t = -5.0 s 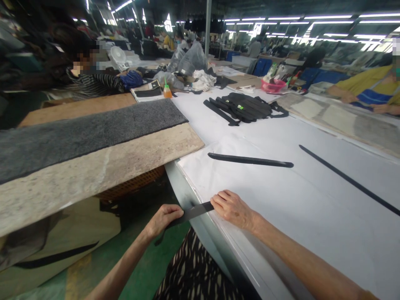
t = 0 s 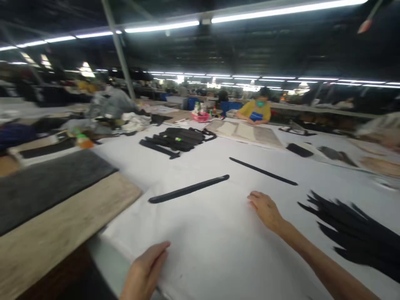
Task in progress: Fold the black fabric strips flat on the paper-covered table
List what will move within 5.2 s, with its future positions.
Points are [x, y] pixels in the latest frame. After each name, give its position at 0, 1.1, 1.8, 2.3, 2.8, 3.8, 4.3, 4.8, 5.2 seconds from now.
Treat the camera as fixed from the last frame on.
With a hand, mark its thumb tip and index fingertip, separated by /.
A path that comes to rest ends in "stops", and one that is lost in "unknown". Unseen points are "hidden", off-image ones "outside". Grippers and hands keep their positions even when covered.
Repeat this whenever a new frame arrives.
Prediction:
black fabric strip: [190, 189] [197, 207] [199, 226] [202, 227] [201, 229] [201, 228] [203, 226] stops
left hand: [164, 258]/[168, 251] [163, 261]/[171, 254] [181, 272]/[177, 253] [179, 274]/[177, 258] [147, 259]/[157, 254] [146, 255]/[155, 256] [149, 264]/[155, 259] [147, 266]/[158, 257] [141, 272]/[153, 258]
right hand: [251, 200]/[247, 200] [185, 225]/[179, 223] [218, 229]/[210, 227] [213, 231]/[208, 234] [171, 241]/[169, 246] [171, 243]/[168, 248] [170, 247]/[169, 250] stops

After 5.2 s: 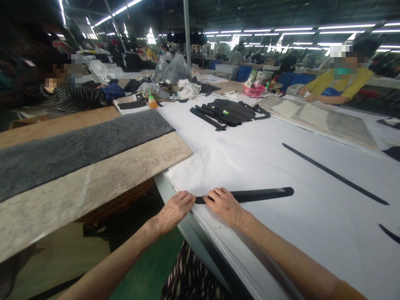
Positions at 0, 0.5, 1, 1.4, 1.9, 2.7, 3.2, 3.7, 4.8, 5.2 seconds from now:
black fabric strip: [242, 196] [249, 198] [231, 200] [231, 201] [223, 206] [206, 214] [205, 216] [196, 221] stops
left hand: [188, 206]/[196, 201] [183, 203]/[195, 201] [184, 201]/[181, 215] [184, 205]/[182, 214] [176, 212]/[174, 220] [167, 223]/[165, 231] [166, 226]/[164, 233] [163, 230]/[158, 239] [197, 220]/[193, 231] [196, 220]/[192, 231]
right hand: [210, 201]/[206, 200] [219, 201]/[212, 200] [197, 208]/[196, 207] [204, 205]/[202, 208] [215, 206]/[211, 209] [214, 210]/[210, 212] [223, 210]/[216, 209] [205, 215]/[206, 220] [222, 216]/[217, 216] [233, 214]/[226, 214]

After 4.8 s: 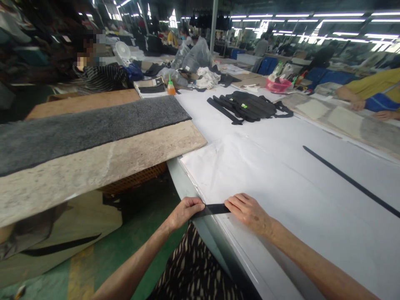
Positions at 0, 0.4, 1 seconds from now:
black fabric strip: [206, 209] [206, 209] [193, 210]
left hand: [207, 206]/[201, 215] [206, 206]/[200, 215] [194, 208]/[188, 215]
right hand: [232, 206]/[226, 205] [242, 206]/[235, 206] [221, 202]/[219, 204]

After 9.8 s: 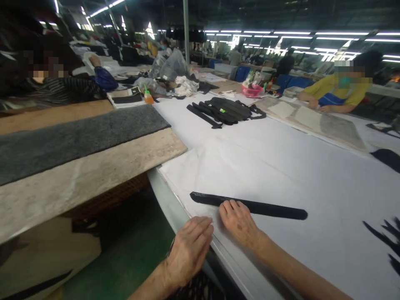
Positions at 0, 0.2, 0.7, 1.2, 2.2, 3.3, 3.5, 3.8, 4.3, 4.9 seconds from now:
black fabric strip: [249, 206] [247, 209] [245, 208] [245, 207] [245, 208] [244, 208] [244, 208] [243, 208] [244, 208] [243, 213]
left hand: [208, 236]/[216, 229] [210, 234]/[213, 223] [192, 204]/[198, 202] [194, 201]/[199, 200] [191, 203]/[199, 202] [189, 207]/[198, 201] [182, 208]/[196, 201] [177, 209]/[192, 200] [172, 208]/[187, 199] [179, 202]/[183, 211]
right hand: [230, 210]/[224, 211] [230, 214]/[223, 213] [220, 205]/[216, 207] [212, 201]/[210, 201] [211, 204]/[208, 206] [211, 206]/[208, 209] [211, 207]/[208, 208] [212, 206]/[208, 208] [213, 207]/[208, 208] [214, 210]/[209, 213]

